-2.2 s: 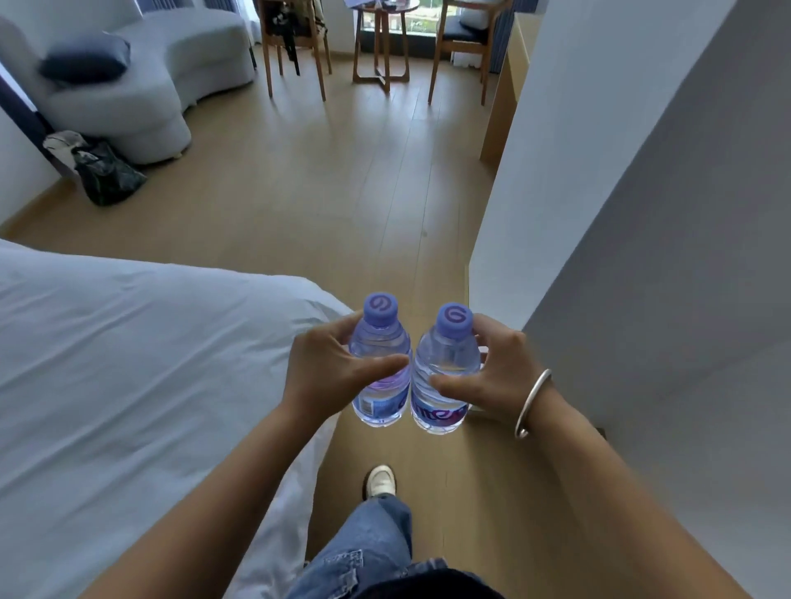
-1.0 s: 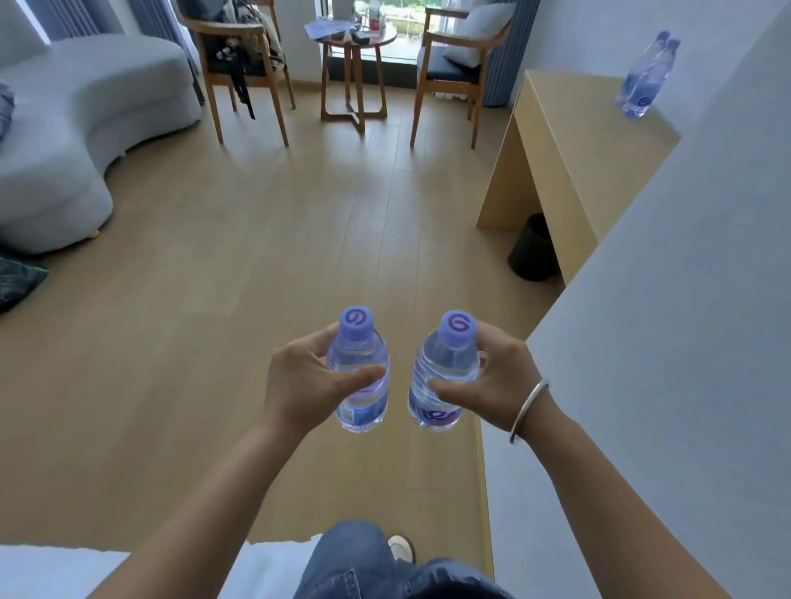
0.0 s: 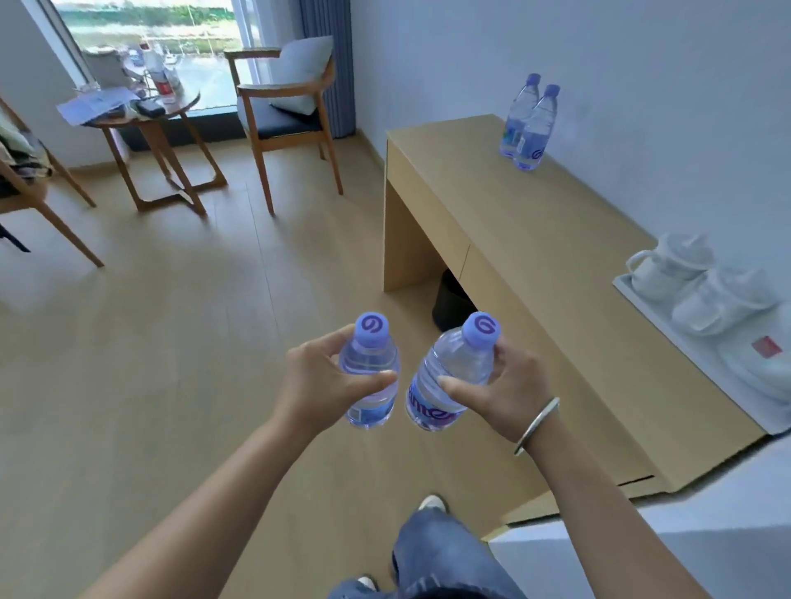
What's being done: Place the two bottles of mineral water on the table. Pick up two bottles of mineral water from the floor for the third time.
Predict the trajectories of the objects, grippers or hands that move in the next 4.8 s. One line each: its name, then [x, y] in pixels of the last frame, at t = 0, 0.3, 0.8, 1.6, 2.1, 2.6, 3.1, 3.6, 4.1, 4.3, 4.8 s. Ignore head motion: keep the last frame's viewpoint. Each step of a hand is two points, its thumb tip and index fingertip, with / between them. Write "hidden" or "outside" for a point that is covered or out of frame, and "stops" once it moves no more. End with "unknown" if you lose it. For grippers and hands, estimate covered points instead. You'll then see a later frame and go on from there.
clear water bottle with purple cap: [368, 371] [411, 302] [469, 239] [511, 197] [518, 202] [519, 201] [519, 201] hidden hidden hidden hidden
clear water bottle with purple cap: [451, 372] [478, 289] [525, 234] [547, 190] [555, 181] [553, 186] [553, 186] hidden hidden hidden hidden
left hand: [392, 379]/[389, 335] [444, 272]/[443, 249] [508, 188]/[509, 168] [530, 134]/[528, 127] [528, 139]/[532, 125] [501, 203]/[509, 198] [512, 283]/[537, 283] [467, 459]/[498, 479] outside outside outside
right hand: [439, 382]/[458, 354] [473, 270]/[483, 246] [522, 203]/[535, 185] [538, 147]/[554, 144] [543, 141]/[559, 129] [546, 190]/[567, 192] [507, 320]/[532, 335] [389, 506]/[407, 542] outside outside unknown

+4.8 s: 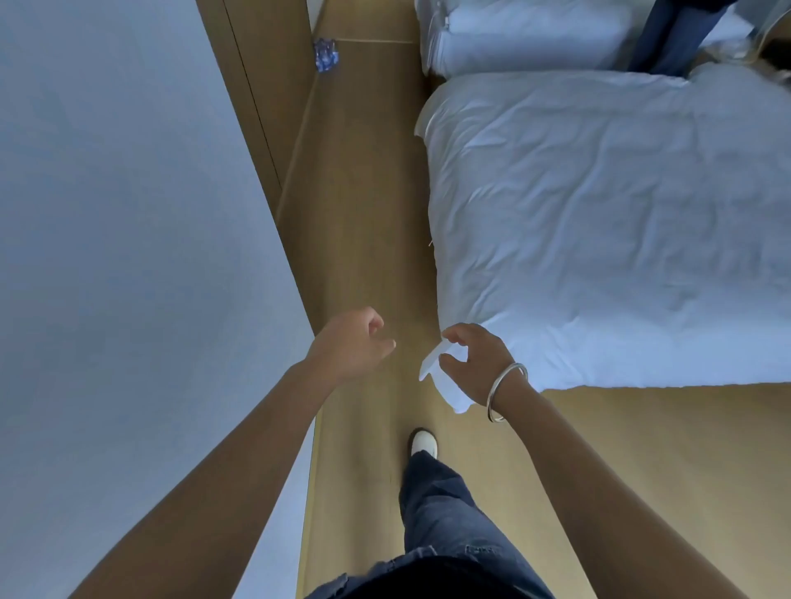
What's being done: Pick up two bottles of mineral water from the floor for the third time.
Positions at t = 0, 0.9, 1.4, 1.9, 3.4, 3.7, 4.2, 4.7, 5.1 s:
left hand: [392, 336]/[381, 319] [398, 142]/[391, 142] [366, 68]/[360, 69] [369, 33]/[363, 35] outside outside outside outside outside
right hand: [440, 350]/[439, 333] [431, 150]/[430, 146] [397, 72]/[398, 73] [394, 35]/[396, 38] outside outside outside outside outside

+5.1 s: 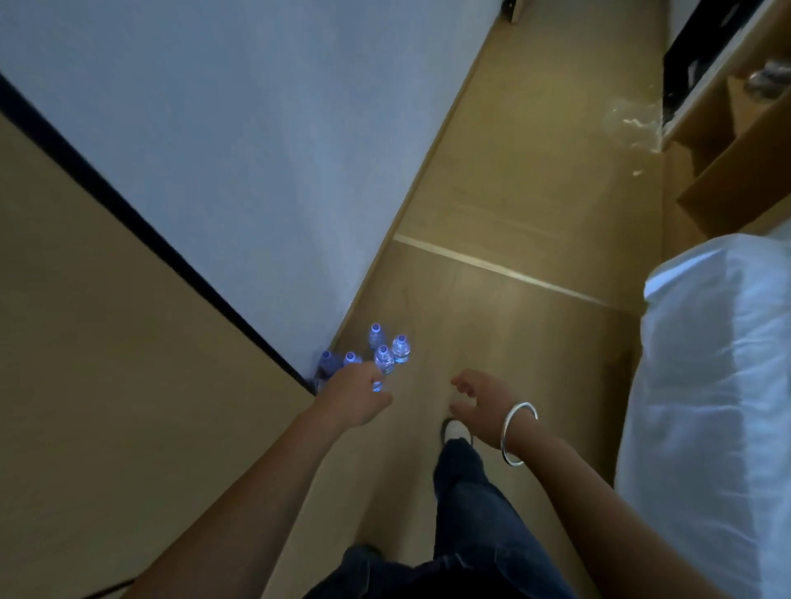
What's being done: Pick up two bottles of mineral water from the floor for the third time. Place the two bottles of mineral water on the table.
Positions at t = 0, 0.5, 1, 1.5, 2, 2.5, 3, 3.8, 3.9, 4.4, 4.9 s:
clear water bottle with purple cap: [383, 359] [383, 359] [383, 359] [383, 359] [384, 357] [388, 348] [363, 341] outside outside hidden hidden
clear water bottle with purple cap: [400, 350] [400, 350] [400, 350] [400, 350] [400, 348] [413, 344] [396, 321] outside outside hidden hidden
left hand: [383, 393]/[371, 395] [399, 341]/[386, 330] [383, 358]/[368, 348] [388, 369]/[376, 352] [388, 368]/[384, 354] [397, 356]/[386, 342] [379, 348]/[354, 338] outside outside unknown
right hand: [449, 398]/[450, 379] [460, 322]/[461, 324] [422, 352]/[425, 341] [404, 358]/[409, 338] [398, 356]/[397, 340] [414, 351]/[405, 336] [399, 333]/[383, 316] outside outside unknown

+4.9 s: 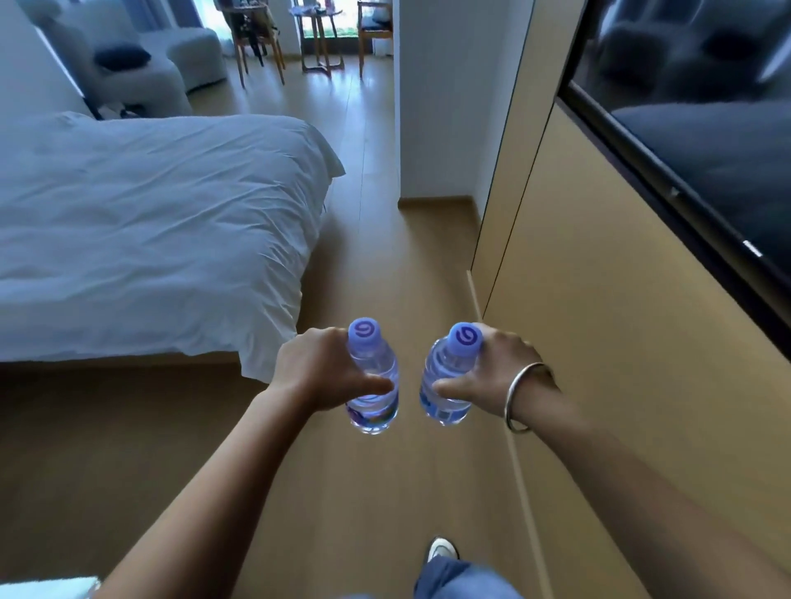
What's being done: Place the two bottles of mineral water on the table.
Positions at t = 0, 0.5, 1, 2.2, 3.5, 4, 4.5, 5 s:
clear water bottle with purple cap: [370, 375] [381, 300] [358, 208] [374, 107] [324, 57] [324, 38] [323, 27] [334, 20]
clear water bottle with purple cap: [451, 374] [438, 282] [391, 188] [397, 84] [339, 33] [341, 20] [336, 10] [345, 2]
left hand: [389, 381]/[343, 369] [397, 300]/[362, 291] [366, 201]/[344, 198] [381, 93]/[369, 96] [327, 44]/[318, 44] [327, 24]/[319, 25] [323, 13]/[317, 12] [332, 6]/[326, 4]
right hand: [436, 383]/[457, 358] [427, 291]/[440, 275] [381, 194]/[393, 185] [390, 87]/[395, 83] [334, 36]/[340, 28] [336, 19]/[340, 16] [332, 9]/[336, 7] [341, 0]/outside

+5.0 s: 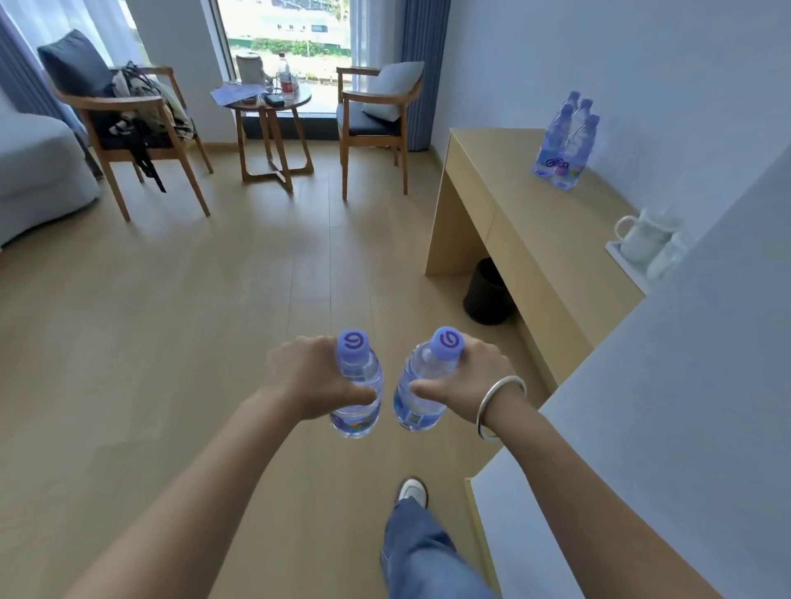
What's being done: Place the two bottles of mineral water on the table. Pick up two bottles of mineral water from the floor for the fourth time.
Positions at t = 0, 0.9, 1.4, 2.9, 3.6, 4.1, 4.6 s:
clear water bottle with purple cap: [355, 383] [441, 220] [464, 163] [520, 157] [520, 157] hidden hidden
clear water bottle with purple cap: [428, 379] [485, 199] [496, 144] [530, 142] [530, 142] hidden hidden
left hand: [362, 387]/[327, 375] [451, 193]/[433, 183] [469, 133]/[458, 127] [491, 141]/[497, 144] [483, 182]/[495, 191] [431, 271]/[449, 289] [432, 384]/[452, 408]
right hand: [411, 380]/[434, 363] [479, 193]/[493, 190] [489, 135]/[502, 133] [502, 144]/[517, 157] [465, 202]/[476, 223] [372, 289]/[370, 323] [379, 400]/[367, 447]

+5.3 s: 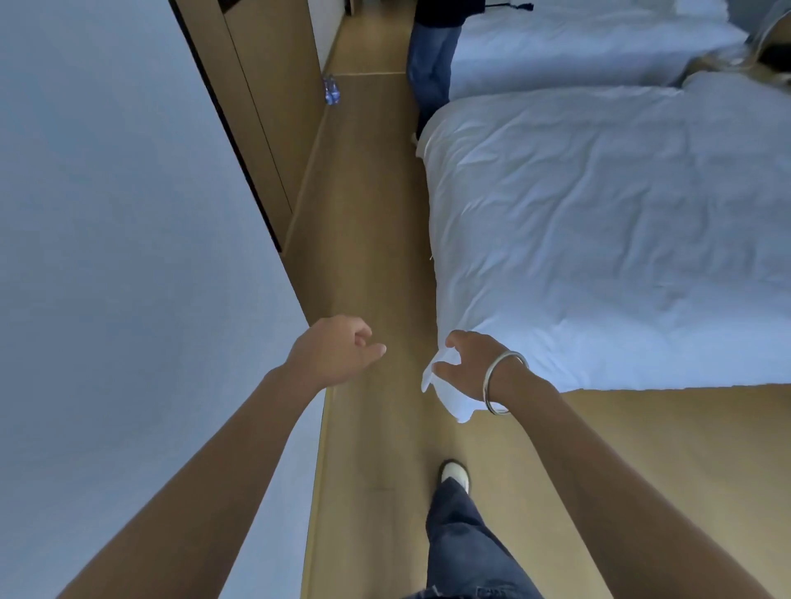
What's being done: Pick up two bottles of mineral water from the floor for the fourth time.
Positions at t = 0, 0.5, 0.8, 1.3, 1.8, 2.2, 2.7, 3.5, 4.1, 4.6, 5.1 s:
left hand: [383, 341]/[369, 331] [425, 212]/[411, 214] [414, 181]/[403, 184] [370, 102]/[364, 109] [373, 74]/[368, 81] [385, 53]/[379, 59] [379, 46]/[374, 52] [355, 15]/[350, 20] outside outside outside
right hand: [432, 357]/[445, 343] [468, 236]/[475, 227] [455, 202]/[460, 199] [407, 124]/[416, 126] [402, 83]/[409, 89] [406, 57]/[411, 63] [398, 51]/[404, 58] [371, 13]/[377, 23] outside/[379, 3] outside/[370, 3] outside

